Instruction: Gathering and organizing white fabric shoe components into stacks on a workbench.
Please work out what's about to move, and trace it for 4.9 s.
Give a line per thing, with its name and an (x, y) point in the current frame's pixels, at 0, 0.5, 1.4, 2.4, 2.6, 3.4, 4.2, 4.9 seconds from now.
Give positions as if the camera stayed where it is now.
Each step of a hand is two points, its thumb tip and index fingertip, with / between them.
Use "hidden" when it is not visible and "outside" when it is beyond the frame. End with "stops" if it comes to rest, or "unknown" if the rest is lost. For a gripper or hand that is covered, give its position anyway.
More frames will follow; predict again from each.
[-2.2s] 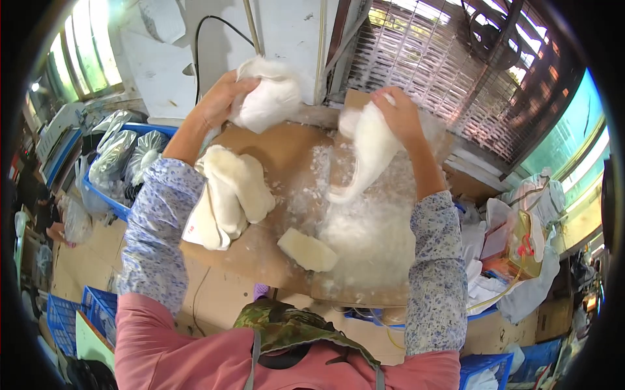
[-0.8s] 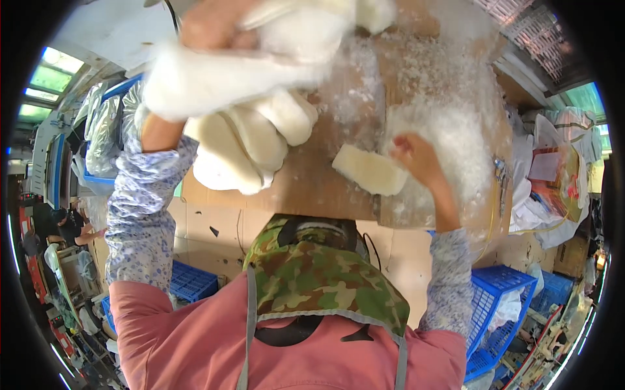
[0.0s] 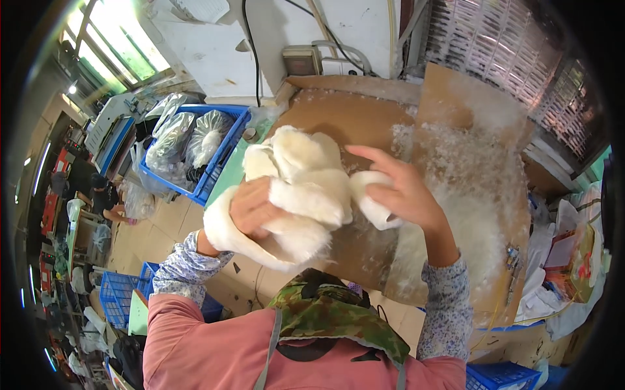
bunch of white fleece insoles: (308, 210) (270, 206) (242, 92) (254, 101) (279, 98) (321, 93) (352, 127) (354, 125)
white fleece insole: (234, 237) (191, 209) (212, 101) (213, 109) (226, 100) (270, 87) (284, 96) (290, 108)
white fleece insole: (371, 198) (371, 184) (363, 149) (363, 149) (363, 149) hidden hidden hidden
cream fleece insole: (305, 154) (305, 154) (302, 161) (317, 155) (353, 135) (332, 127) stops
left hand: (283, 236)/(289, 208) (236, 193)/(236, 172) (242, 98)/(245, 78) (247, 104)/(247, 91) (259, 93)/(260, 81) (302, 52)/(303, 47) (301, 86)/(309, 76) (308, 100)/(306, 100)
right hand: (369, 186)/(353, 163) (376, 172)/(370, 159) (314, 173)/(319, 151) (328, 146)/(321, 136) (361, 119)/(360, 107) (329, 81)/(326, 71) (335, 105)/(334, 98) (334, 106)/(333, 112)

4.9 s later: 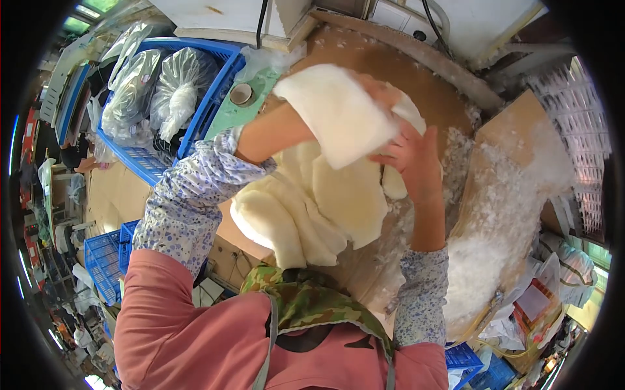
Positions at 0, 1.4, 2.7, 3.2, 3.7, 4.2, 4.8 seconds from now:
bunch of white fleece insoles: (405, 115) (413, 142) (413, 142) hidden hidden hidden hidden
white fleece insole: (337, 112) (318, 182) (323, 177) (323, 177) hidden hidden hidden
cream fleece insole: (360, 145) (360, 145) (361, 146) (385, 138) (373, 123) (379, 133) hidden
cream fleece insole: hidden hidden hidden hidden (339, 188) (338, 176) (399, 141)
left hand: (376, 102)/(370, 100) (312, 177)/(334, 150) (289, 180)/(307, 178) (292, 175)/(303, 174) (231, 208)/(222, 171) (254, 222)/(241, 187) (282, 218)/(295, 198)
right hand: (419, 130)/(396, 113) (337, 225)/(362, 185) (359, 169)/(380, 152) (396, 136)/(416, 113) (388, 147)/(413, 123) (341, 218)/(335, 200) (413, 150)/(422, 128)

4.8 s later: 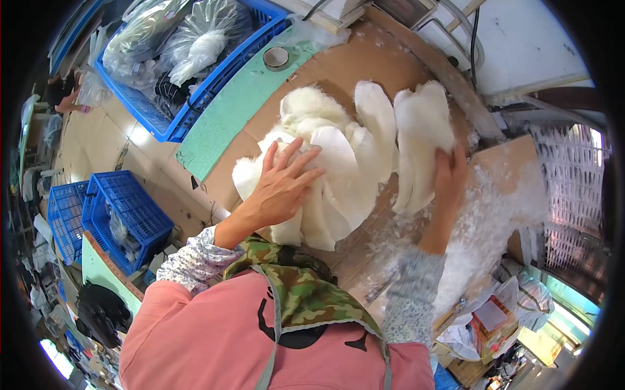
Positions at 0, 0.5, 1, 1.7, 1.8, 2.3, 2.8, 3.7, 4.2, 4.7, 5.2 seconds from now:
cream fleece insole: (422, 144) (430, 127) (430, 127) (430, 127) (430, 127) hidden hidden hidden hidden hidden hidden
cream fleece insole: (359, 166) (360, 152) (392, 124) (387, 124) (387, 124) (387, 124) (387, 124) hidden hidden hidden hidden
cream fleece insole: hidden hidden (331, 170) (337, 171) (338, 175) (304, 142) (338, 153) (338, 153) hidden hidden hidden
cream fleece insole: hidden hidden hidden hidden hidden hidden (320, 198) (290, 179) (408, 177) (405, 119) (408, 127)
left hand: (301, 190)/(322, 173) (301, 157)/(321, 141) (284, 142)/(291, 119) (265, 198)/(266, 153) (258, 203)/(262, 154) (255, 202)/(259, 168) (276, 200)/(281, 168) (265, 194)/(269, 183) (347, 156)/(358, 135) (319, 162)/(330, 155) (260, 171)/(263, 147)
right hand: (435, 155)/(445, 139) (364, 164)/(367, 152) (382, 128)/(398, 109) (350, 183)/(351, 165) (359, 194)/(362, 182) (337, 189)/(348, 161) (330, 214)/(335, 198) (304, 217)/(310, 194) (413, 175)/(429, 153) (406, 119)/(424, 101) (333, 163)/(342, 147)

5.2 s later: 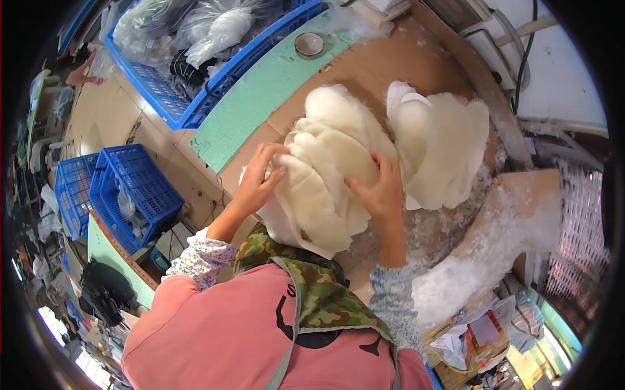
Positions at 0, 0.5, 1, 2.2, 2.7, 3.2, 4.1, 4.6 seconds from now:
cream fleece insole: (342, 175) (360, 204) (321, 182) hidden hidden hidden hidden hidden
cream fleece insole: (311, 203) (305, 199) (318, 232) (500, 190) (466, 156) (468, 168) (468, 168) hidden
cream fleece insole: hidden hidden hidden (297, 200) (301, 210) (309, 212) (480, 151) (494, 168)
left hand: (282, 173)/(288, 146) (278, 179)/(289, 150) (268, 180)/(268, 144) (283, 177)/(292, 166) (279, 177)/(291, 167) (281, 206)/(289, 203) (264, 198)/(274, 177) (263, 202)/(277, 183)
right hand: (363, 173)/(374, 156) (375, 211)/(379, 194) (346, 232)/(354, 220) (515, 189)/(517, 175) (484, 142)/(492, 135) (303, 230)/(323, 193) (491, 140)/(487, 131) (494, 139)/(492, 130)

